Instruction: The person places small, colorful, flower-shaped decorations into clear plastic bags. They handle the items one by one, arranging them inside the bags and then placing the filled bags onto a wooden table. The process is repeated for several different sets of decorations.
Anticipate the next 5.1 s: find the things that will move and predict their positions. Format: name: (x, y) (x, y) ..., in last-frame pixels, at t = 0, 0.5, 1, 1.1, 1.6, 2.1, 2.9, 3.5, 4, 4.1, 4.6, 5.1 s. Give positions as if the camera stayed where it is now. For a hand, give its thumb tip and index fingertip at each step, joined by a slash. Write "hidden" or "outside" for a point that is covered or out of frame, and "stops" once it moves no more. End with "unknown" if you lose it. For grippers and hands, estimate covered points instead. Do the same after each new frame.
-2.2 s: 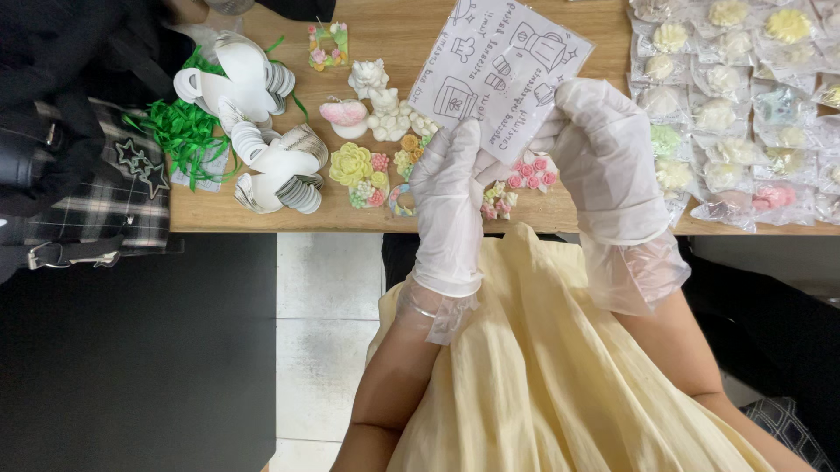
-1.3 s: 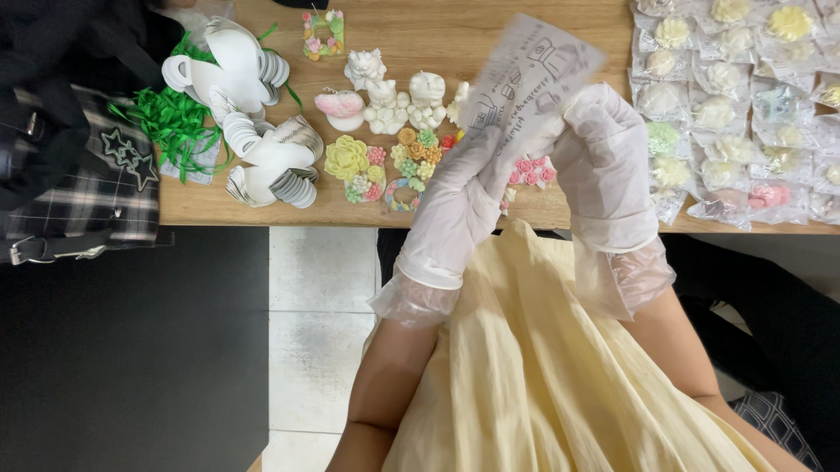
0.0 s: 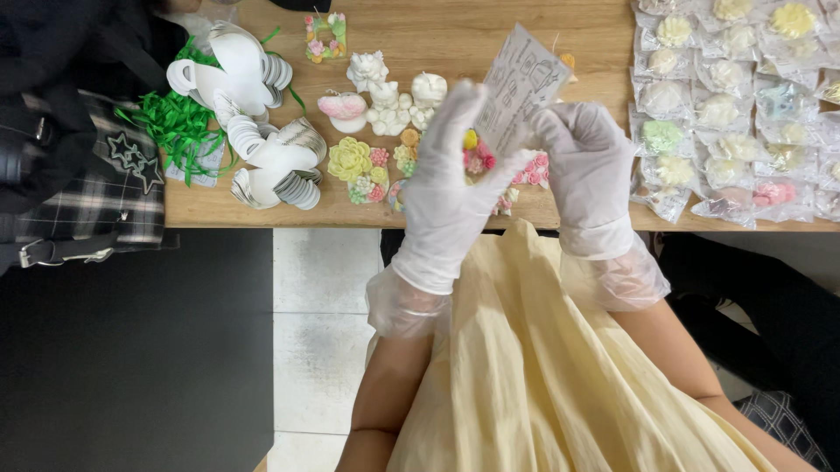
clear plastic bag with printed white backing: (522, 89) (515, 150) (499, 158) (497, 157) (490, 182) (482, 192) (484, 202) (482, 215) (487, 218) stops
left hand: (522, 159)/(478, 93) (495, 160)/(499, 154) (493, 173)/(489, 163) (488, 170)/(484, 153) (478, 180)/(472, 175) (480, 173)/(472, 173) (472, 216)/(469, 152) (472, 223)/(476, 175) (480, 223)/(484, 177) (482, 225)/(486, 177) (481, 220)/(488, 181) (486, 227)/(481, 186)
right hand: (543, 120)/(542, 122) (526, 145)/(529, 157) (512, 190)/(506, 188) (502, 187)/(491, 174) (496, 204)/(497, 200) (482, 197)/(487, 188) (502, 209)/(496, 199) (497, 221)/(505, 223) (498, 220)/(497, 212) (498, 219)/(497, 214) (492, 222)/(491, 215) (496, 221)/(491, 205)

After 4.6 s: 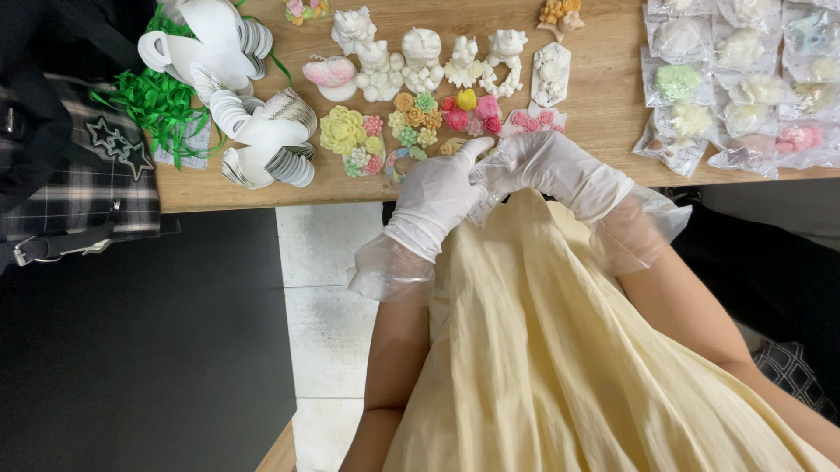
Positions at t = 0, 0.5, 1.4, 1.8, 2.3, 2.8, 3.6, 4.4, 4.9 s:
clear plastic bag with printed white backing: (490, 181) (490, 184) (488, 173) (493, 150) (471, 119) (336, 172) (315, 236) (417, 192) (443, 197)
blue ring decoration with pastel flowers: (404, 164) (404, 164) (404, 164) (404, 164) (404, 164) (404, 164) (397, 163) (465, 75) (478, 114)
left hand: (481, 183)/(488, 140) (487, 191)/(481, 147) (463, 190)/(463, 145) (508, 177)/(500, 78) (470, 107)/(464, 79) (293, 146)/(303, 129) (280, 210)/(286, 201) (398, 120)/(412, 137) (435, 116)/(428, 141)
right hand: (493, 185)/(492, 178) (498, 183)/(492, 166) (517, 166)/(512, 150) (486, 150)/(491, 153) (484, 81)/(490, 69) (437, 150)/(446, 121) (401, 183)/(384, 154) (449, 127)/(447, 59) (480, 165)/(456, 94)

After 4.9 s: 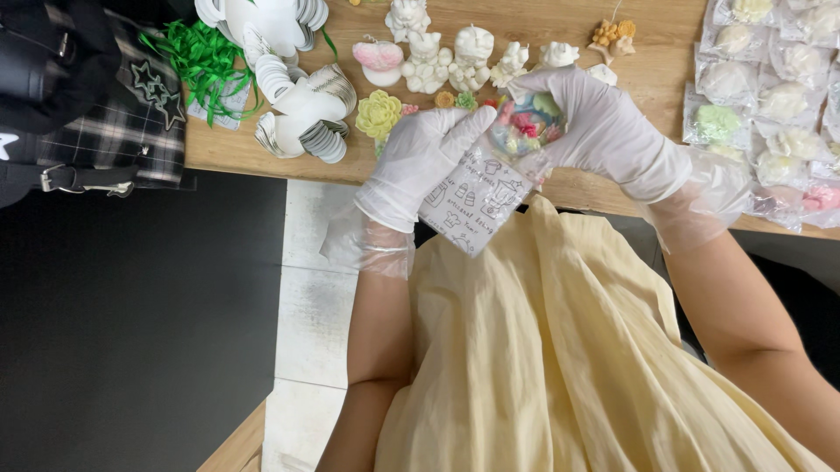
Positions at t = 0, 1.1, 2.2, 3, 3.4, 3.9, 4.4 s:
clear plastic bag with printed white backing: (480, 194) (502, 172) (489, 167) (511, 83) (482, 71) (511, 155) (515, 144)
blue ring decoration with pastel flowers: (528, 121) (543, 112) (550, 133) (533, 161) (584, 111) (545, 131) (536, 125)
left hand: (490, 112)/(474, 138) (512, 104)/(501, 95) (505, 146)/(516, 92) (537, 97)/(537, 104) (497, 105)/(496, 96) (535, 147)/(527, 167) (499, 143)/(510, 160)
right hand: (521, 169)/(510, 97) (555, 118)/(545, 76) (576, 157)/(541, 138) (506, 173)/(513, 117) (563, 137)/(588, 51) (532, 166)/(541, 67) (521, 156)/(530, 71)

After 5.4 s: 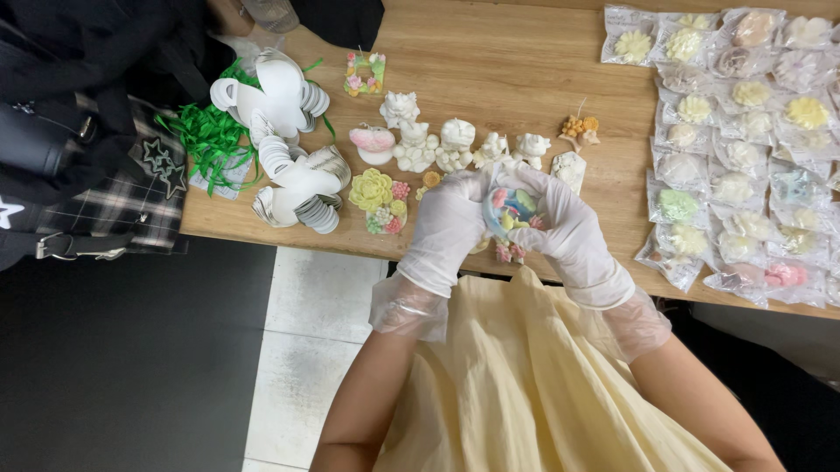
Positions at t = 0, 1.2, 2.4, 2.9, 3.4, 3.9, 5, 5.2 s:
clear plastic bag with printed white backing: (496, 197) (492, 200) (502, 217) (495, 197) (513, 192) (537, 230) (527, 220) (529, 210)
blue ring decoration with pastel flowers: (516, 212) (522, 204) (512, 210) (507, 198) (512, 192) (535, 221) (527, 217) (527, 211)
left hand: (507, 196)/(497, 189) (488, 197)/(482, 192) (485, 192)/(499, 193) (509, 202)/(505, 195) (557, 251)/(534, 198) (517, 228)/(515, 213) (504, 216)/(509, 199) (504, 206)/(510, 192)
right hand: (511, 234)/(519, 171) (501, 223)/(523, 157) (523, 209)/(523, 160) (514, 214)/(507, 200) (535, 206)/(524, 178) (569, 208)/(548, 205) (563, 206)/(549, 209) (563, 217)/(545, 214)

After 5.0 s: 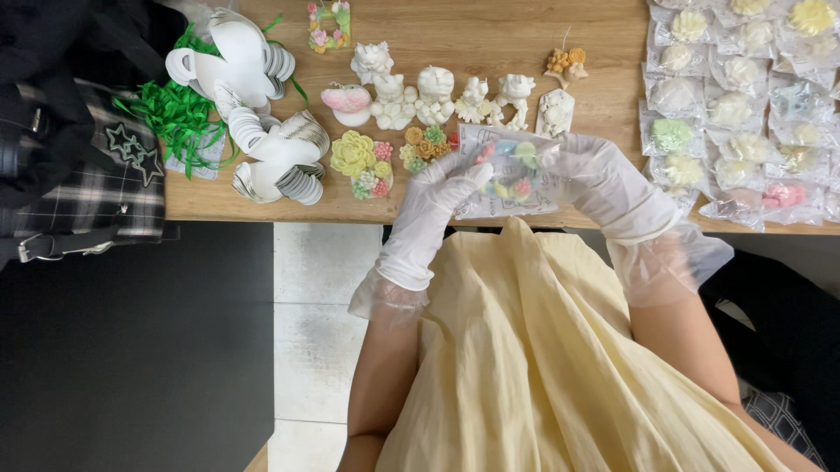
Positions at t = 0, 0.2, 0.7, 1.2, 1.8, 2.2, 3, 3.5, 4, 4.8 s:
clear plastic bag with printed white backing: (509, 172) (510, 162) (534, 140) (516, 152) (519, 92) (528, 26) (513, 40) (526, 62) outside (556, 38)
blue ring decoration with pastel flowers: (509, 169) (509, 163) (535, 137) (522, 156) (534, 97) (529, 32) (515, 42) (512, 65) (506, 27) (551, 52)
left hand: (483, 171)/(487, 151) (481, 160)/(488, 143) (515, 178)/(495, 132) (492, 183)/(486, 148) (501, 142)/(483, 98) (490, 1)/outside (505, 60)/(507, 13) (494, 57)/(509, 27) (474, 8)/outside (499, 39)/(497, 38)
right hand: (548, 153)/(533, 157) (548, 165)/(529, 162) (559, 142)/(533, 112) (541, 171)/(522, 141) (558, 97)/(537, 87) (539, 54)/(527, 54) (560, 63)/(550, 60) (554, 77)/(553, 62) (581, 4)/outside outside

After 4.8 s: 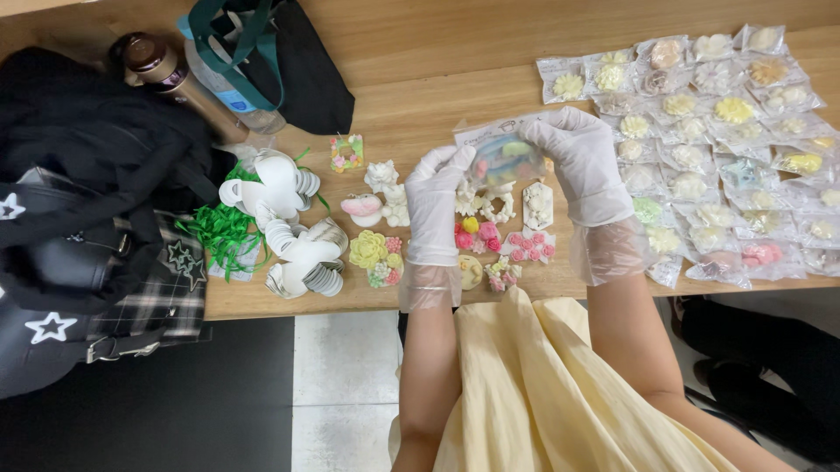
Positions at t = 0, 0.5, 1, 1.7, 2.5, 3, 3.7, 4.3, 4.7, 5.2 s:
clear plastic bag with printed white backing: (505, 149) (500, 191) (532, 207) (571, 171) (566, 124) (566, 106) (562, 121) stops
blue ring decoration with pastel flowers: (504, 159) (498, 191) (530, 203) (577, 182) (567, 126) (566, 105) (562, 121) stops
left hand: (470, 153)/(469, 152) (484, 171)/(475, 151) (524, 183)/(522, 175) (568, 171)/(550, 180) (520, 219)/(506, 202) (507, 232)/(496, 216) (467, 263)/(458, 245) (283, 268)/(258, 256) (293, 165)/(253, 121) outside
right hand: (529, 119)/(533, 119) (490, 170)/(495, 162) (515, 160)/(518, 157) (590, 185)/(580, 179) (579, 120)/(575, 126) (583, 94)/(578, 97) (596, 212)/(581, 205) (556, 243)/(541, 238) (527, 185)/(525, 173) outside

